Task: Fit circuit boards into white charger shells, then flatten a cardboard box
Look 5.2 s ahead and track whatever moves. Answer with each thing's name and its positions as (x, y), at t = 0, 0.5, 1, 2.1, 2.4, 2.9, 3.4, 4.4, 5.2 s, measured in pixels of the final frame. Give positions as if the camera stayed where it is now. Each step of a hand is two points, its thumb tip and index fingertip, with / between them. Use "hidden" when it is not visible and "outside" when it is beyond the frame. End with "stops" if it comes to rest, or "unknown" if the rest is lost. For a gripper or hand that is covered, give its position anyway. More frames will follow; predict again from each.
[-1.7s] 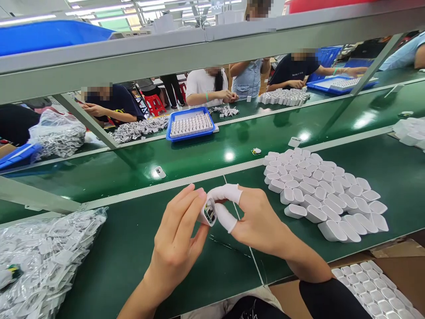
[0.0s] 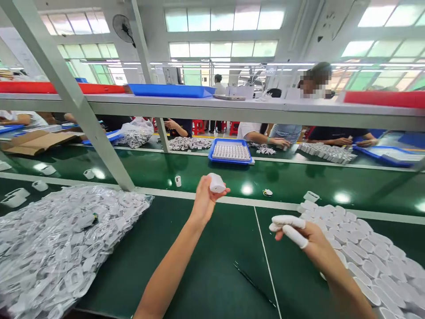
white charger shell: (216, 183) (201, 185) (187, 187) stops
white charger shell: hidden (364, 304) hidden (227, 245) (231, 245) (246, 221) (246, 235) (255, 232) (249, 228)
green circuit board: (267, 192) (267, 192) (267, 192) hidden hidden (268, 217) (245, 236) (239, 251) (228, 240)
right hand: (280, 224)/(273, 224) (352, 299)/(348, 306) unknown

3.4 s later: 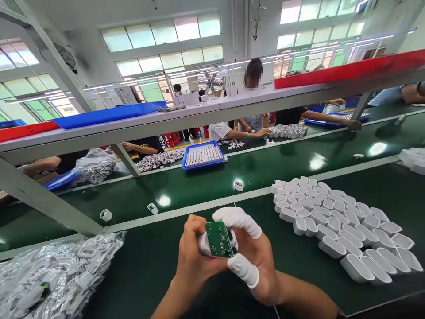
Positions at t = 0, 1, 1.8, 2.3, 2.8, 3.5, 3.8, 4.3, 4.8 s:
white charger shell: (206, 243) (208, 237) (206, 234) (209, 225) (204, 224) (196, 230) (197, 230) (189, 242) (184, 248)
green circuit board: (219, 239) (215, 255) (206, 248) (202, 227) (200, 223) (201, 231) (205, 231) (209, 239) (209, 237)
left hand: (230, 248)/(213, 229) (213, 248)/(205, 222) (209, 241)/(204, 217) (207, 232)/(198, 210) (205, 226)/(198, 211) (206, 227)/(189, 226) (202, 230)/(203, 215) (203, 233)/(204, 228) (201, 233)/(201, 228)
right hand: (232, 262)/(224, 223) (218, 282)/(212, 257) (211, 264)/(207, 244) (201, 250)/(199, 200) (198, 238)/(200, 198) (201, 238)/(195, 221) (205, 237)/(198, 224) (207, 243)/(199, 226) (207, 239)/(198, 228)

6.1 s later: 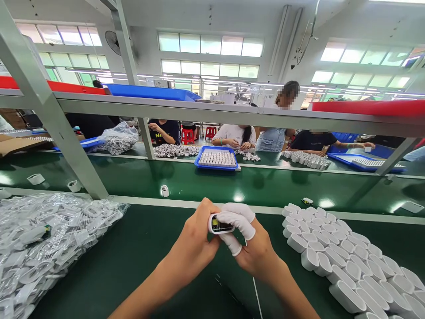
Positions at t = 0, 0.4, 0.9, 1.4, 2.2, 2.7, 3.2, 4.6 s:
white charger shell: (220, 223) (219, 221) (225, 213) (216, 212) (194, 194) stops
white charger shell: hidden hidden hidden hidden hidden (235, 246) (201, 208) (212, 236)
green circuit board: (307, 201) (307, 201) (307, 201) (307, 201) (307, 201) (307, 201) (261, 194) (258, 257)
left hand: (214, 226)/(222, 224) (216, 227)/(221, 223) (225, 222)/(219, 202) (221, 219)/(222, 193) (194, 225)/(196, 203) (227, 267)/(238, 231) (205, 208)/(212, 200) (213, 235)/(223, 210)
right hand: (223, 228)/(215, 220) (221, 227)/(221, 216) (231, 211)/(226, 205) (224, 206)/(218, 203) unknown

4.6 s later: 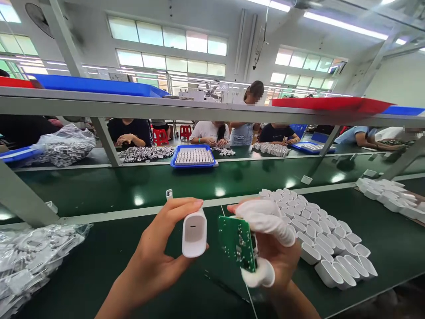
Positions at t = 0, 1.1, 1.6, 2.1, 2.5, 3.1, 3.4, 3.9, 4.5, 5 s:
white charger shell: (194, 234) (203, 230) (203, 231) (208, 224) (206, 219) (202, 230) (202, 226) (204, 227) (207, 227) (208, 230)
green circuit board: (237, 243) (227, 232) (226, 232) (214, 222) (212, 217) (202, 227) (202, 224) (208, 222) (209, 223) (212, 225)
left hand: (195, 233)/(202, 206) (204, 235)/(215, 205) (203, 236)/(215, 206) (201, 224)/(213, 202) (205, 219)/(209, 202) (204, 226)/(201, 217) (200, 225)/(200, 215) (198, 227)/(201, 214) (197, 230)/(203, 215) (202, 228)/(206, 216)
right hand: (243, 286)/(248, 223) (203, 272)/(211, 240) (198, 271)/(209, 235) (203, 249)/(199, 195) (203, 229)/(200, 194) (203, 242)/(198, 228) (201, 238)/(193, 221) (203, 239)/(196, 222) (202, 237)/(200, 221) (197, 245)/(205, 224)

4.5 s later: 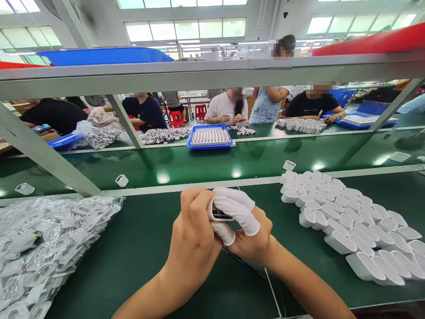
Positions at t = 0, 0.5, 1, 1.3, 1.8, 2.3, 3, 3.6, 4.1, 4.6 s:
white charger shell: (221, 210) (224, 214) (226, 217) (231, 211) (241, 223) (237, 216) (230, 203) (207, 170) hidden hidden
green circuit board: (221, 212) (222, 215) (222, 219) (222, 214) (229, 225) (224, 218) hidden hidden hidden hidden
left hand: (211, 211)/(217, 197) (216, 210)/(220, 199) (222, 210)/(219, 201) (216, 214)/(222, 199) (218, 218)/(229, 212) (219, 213)/(224, 206) (221, 205)/(225, 185) (228, 254)/(254, 242) unknown
right hand: (215, 221)/(213, 205) (210, 228)/(218, 208) (221, 231)/(224, 207) (235, 208)/(223, 208) (238, 210)/(233, 219) (235, 208)/(226, 217) (230, 188)/(220, 187) (242, 165)/(245, 159) unknown

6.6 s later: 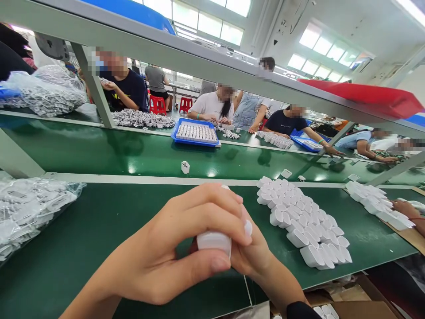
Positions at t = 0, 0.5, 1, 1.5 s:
white charger shell: (214, 243) (211, 167) (210, 171) (210, 171)
left hand: (233, 261)/(251, 248) (183, 188)/(179, 165) (178, 195)/(175, 172) (203, 214)/(207, 186)
right hand: (228, 213)/(190, 198) (208, 168)/(210, 165) (226, 176)/(229, 173) (242, 196)/(239, 198)

